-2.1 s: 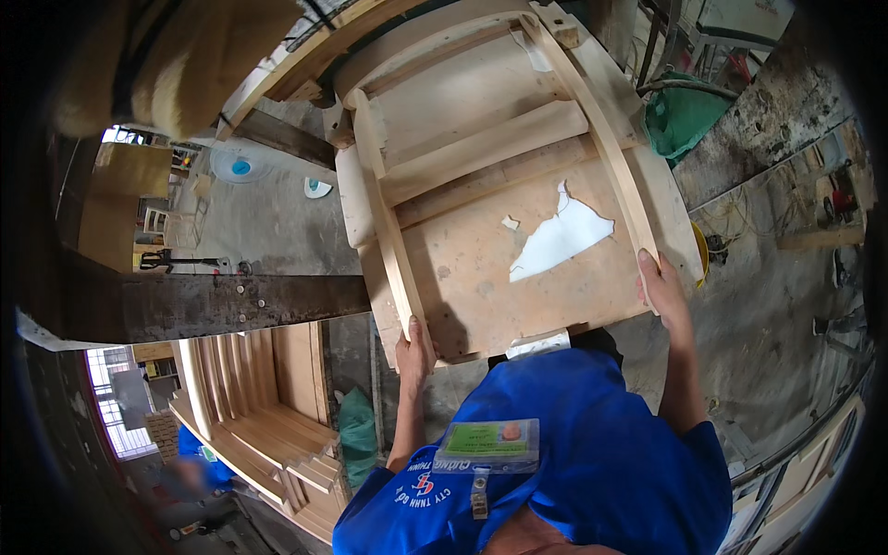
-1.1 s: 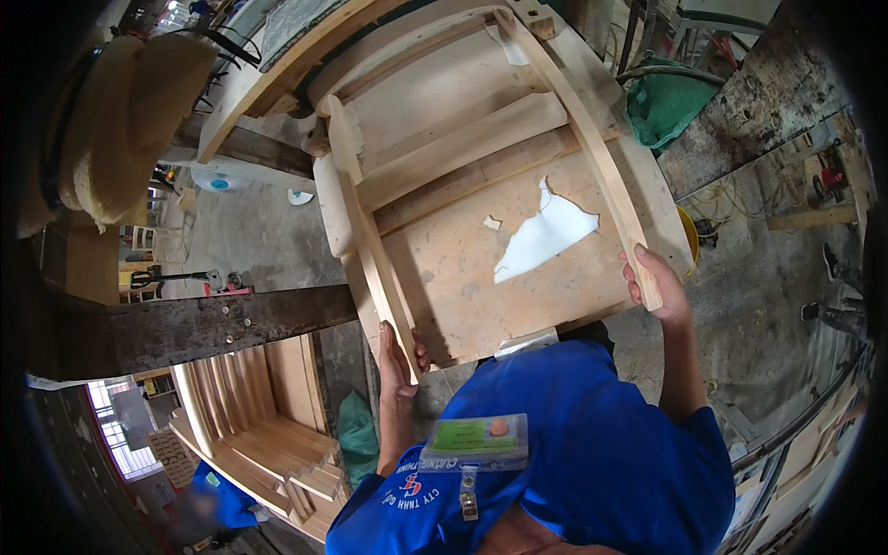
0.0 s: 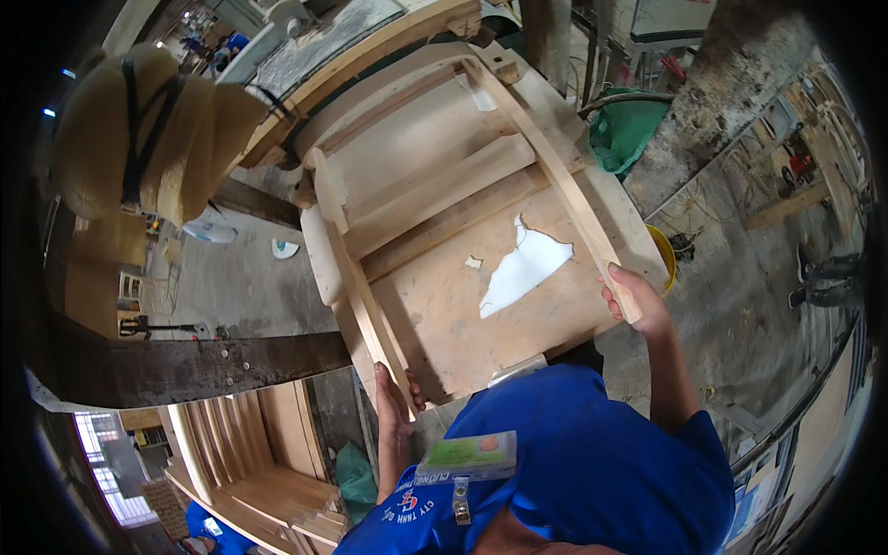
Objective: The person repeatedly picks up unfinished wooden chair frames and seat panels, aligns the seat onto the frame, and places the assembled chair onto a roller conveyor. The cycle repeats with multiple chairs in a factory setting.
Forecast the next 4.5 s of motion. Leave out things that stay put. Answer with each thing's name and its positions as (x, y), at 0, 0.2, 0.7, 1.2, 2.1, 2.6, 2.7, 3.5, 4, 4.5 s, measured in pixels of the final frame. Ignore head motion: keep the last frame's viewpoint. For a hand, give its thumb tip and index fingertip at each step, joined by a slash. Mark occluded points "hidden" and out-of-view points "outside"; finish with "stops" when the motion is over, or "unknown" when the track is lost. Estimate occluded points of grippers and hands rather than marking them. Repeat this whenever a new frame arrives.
wooden chair frame with curved backrest: (438, 191) (443, 189) (451, 194) (445, 213) (473, 266) (481, 264) (500, 265) (627, 405) (754, 394) hidden
left hand: (375, 366)/(410, 377) (374, 363)/(411, 372) (359, 369)/(394, 379) (360, 398)/(395, 404) (403, 406)/(411, 416) (386, 294)/(392, 308) (416, 279)/(419, 293) (563, 358)/(552, 355) (708, 334)/(687, 322) (862, 304)/(849, 270)
right hand: (615, 266)/(603, 280) (613, 266)/(600, 280) (595, 286)/(590, 299) (620, 320)/(608, 328) (617, 388)/(622, 382) (590, 335)/(598, 327) (598, 339)/(607, 332) (677, 460)/(680, 453) (722, 481)/(720, 480) unknown

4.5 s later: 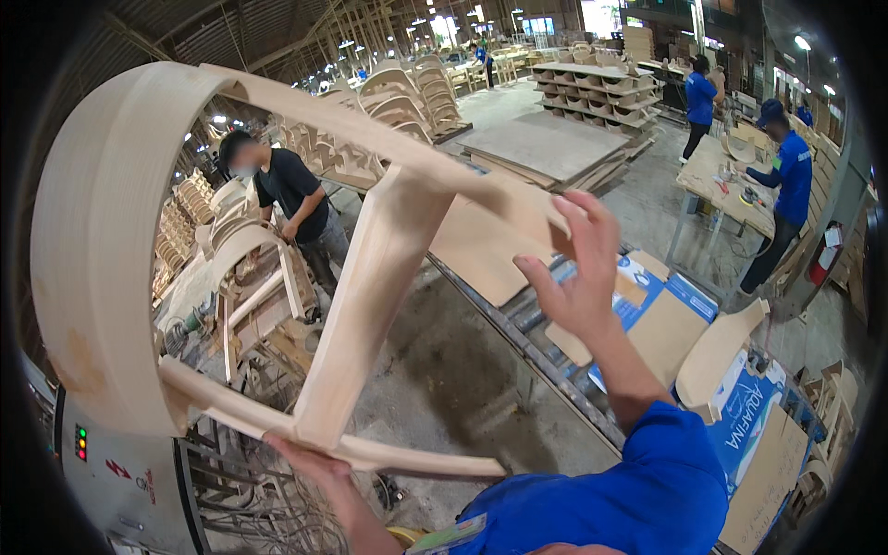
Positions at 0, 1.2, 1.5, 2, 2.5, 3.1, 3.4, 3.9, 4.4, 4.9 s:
wooden chair frame with curved backrest: (354, 291) (505, 224) (498, 216) (490, 216) (529, 232) stops
left hand: (269, 447)/(271, 429) (394, 377)/(400, 386) (392, 357)/(395, 369) (408, 370)/(414, 382) (440, 464)/(457, 464) (569, 497)/(571, 486) (568, 518)/(567, 506) outside/(617, 553) outside unknown
right hand: (527, 262)/(565, 218) (517, 214)/(515, 226) (513, 210)/(508, 219) (482, 228)/(491, 230) (423, 374)/(425, 374) (433, 490)/(432, 486) (449, 551)/(447, 544) outside outside unknown

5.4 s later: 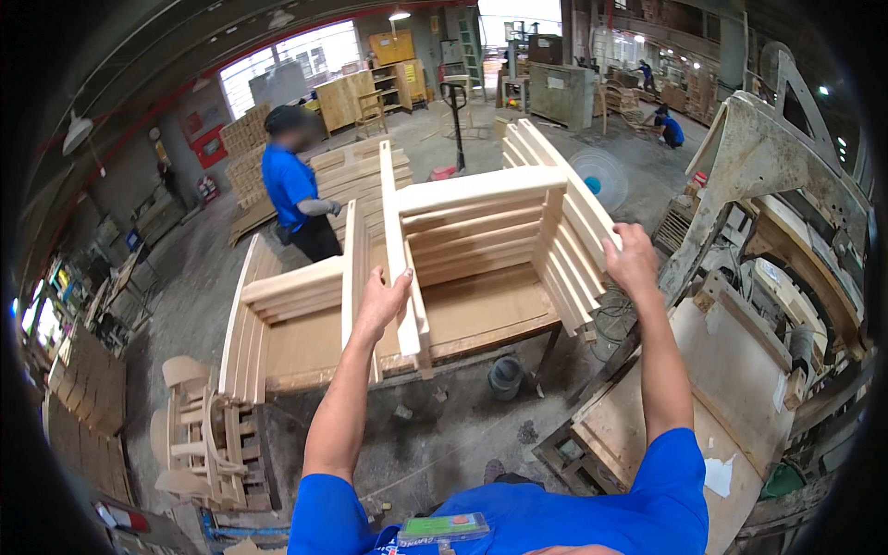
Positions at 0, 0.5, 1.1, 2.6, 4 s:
H-shaped wooden chair frame: (480, 187) (490, 195) (460, 208) (688, 502) (679, 498)
left hand: (410, 273)/(379, 268) (412, 276)/(411, 276) (364, 348)/(361, 336) (587, 497)/(585, 482) (644, 551)/(662, 527)
right hand: (605, 242)/(616, 226) (605, 238)/(619, 232) (620, 302)/(641, 290) outside outside

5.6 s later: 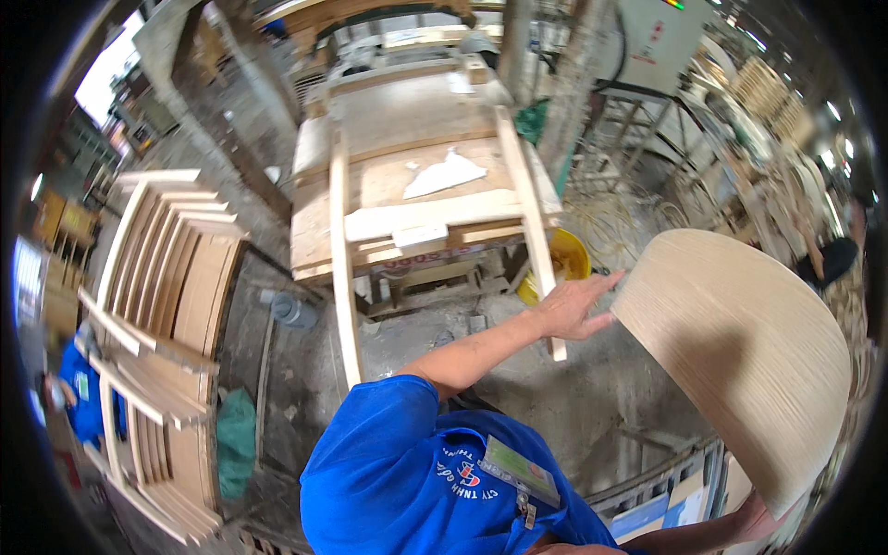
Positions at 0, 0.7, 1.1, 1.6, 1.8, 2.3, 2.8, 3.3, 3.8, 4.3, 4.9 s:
curved wooden backrest panel: (746, 344) (545, 101) (440, 70) (470, 88) (474, 94) (484, 91) (498, 91) (479, 90) (454, 99) (412, 108) (415, 99)
left hand: (610, 320)/(618, 268) (426, 152)/(421, 110) (336, 118)/(328, 103) (329, 114)/(322, 110) (330, 121)/(322, 119) (332, 132)/(322, 126) (338, 124)/(330, 123) (330, 128)/(325, 130) (331, 124)/(326, 128) (336, 137)/(331, 134) (341, 330)/(357, 345)
right hand: (799, 495)/(811, 466) (725, 229)/(727, 219) (561, 100)/(564, 86) (514, 97)/(521, 83) (515, 105)/(522, 90) (515, 100)/(524, 86) (516, 99)/(520, 83) (514, 106)/(522, 92) (536, 70)/(537, 53) (472, 50)/(482, 32) (554, 264)/(558, 260)

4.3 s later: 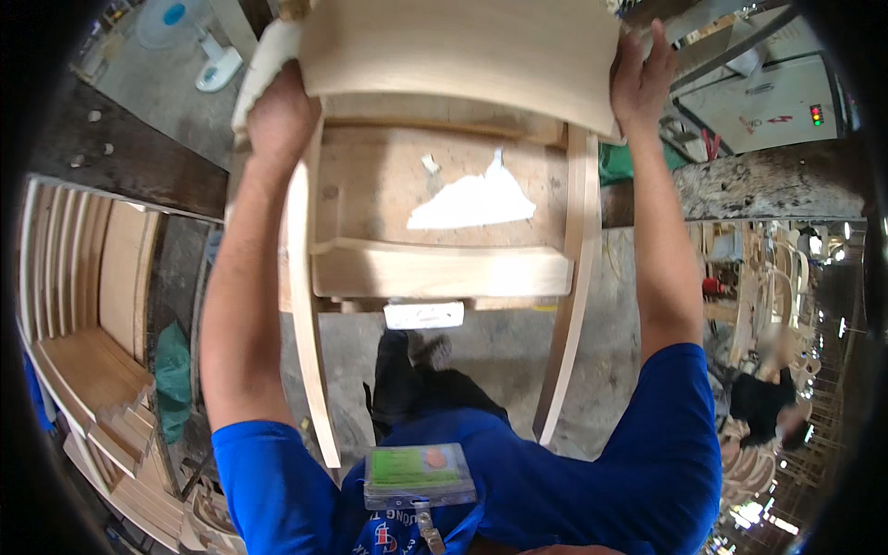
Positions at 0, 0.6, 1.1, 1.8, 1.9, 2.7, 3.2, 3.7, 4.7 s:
H-shaped wooden chair frame: (441, 271) (441, 271) (456, 181) (438, 105) (439, 92) (442, 77) (450, 79) stops
curved wooden backrest panel: (461, 53) (468, 36) outside outside outside outside outside outside outside
left hand: (312, 77)/(304, 67) (301, 393)/(316, 390) (310, 386)/(332, 386) (265, 294)/(292, 313) (268, 274)/(294, 295) (259, 239)/(286, 264) (251, 241)/(276, 267) stops
right hand: (634, 42)/(659, 22) (564, 346)/(567, 333) (583, 322)/(572, 324) (572, 273)/(561, 268) (569, 268)/(563, 257) (552, 255)/(560, 239) (558, 255)/(567, 238) (558, 258)/(567, 237) (566, 255)/(575, 235)

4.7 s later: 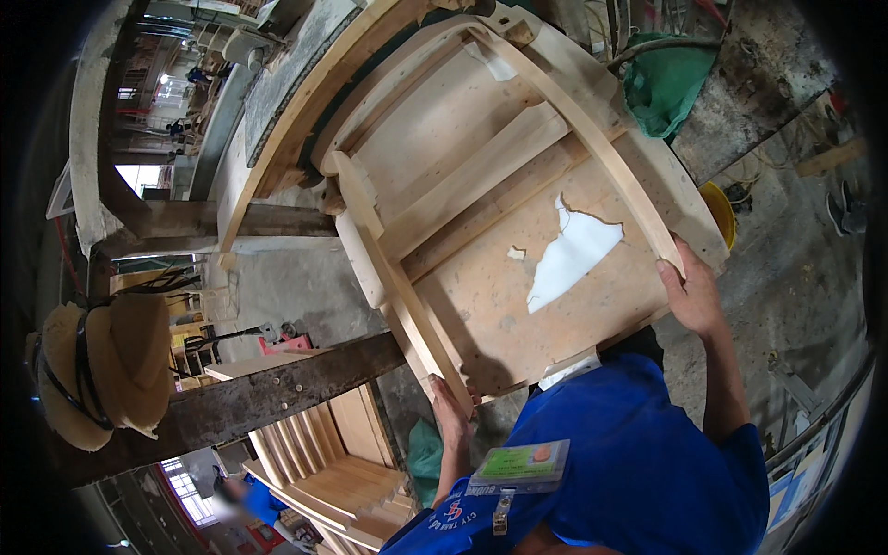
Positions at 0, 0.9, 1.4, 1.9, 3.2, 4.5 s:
curved wooden backrest panel: (382, 67) (377, 77) (362, 86) (383, 70) (392, 63) (377, 68)
left hand: (429, 378)/(459, 379) (437, 375)/(466, 375) (432, 369)/(468, 368) (426, 369)/(465, 370) (437, 365)/(459, 375) (438, 358)/(460, 369)
right hand: (666, 263)/(669, 232) (664, 261)/(667, 235) (666, 250)/(657, 246) (665, 253)/(651, 259) stops

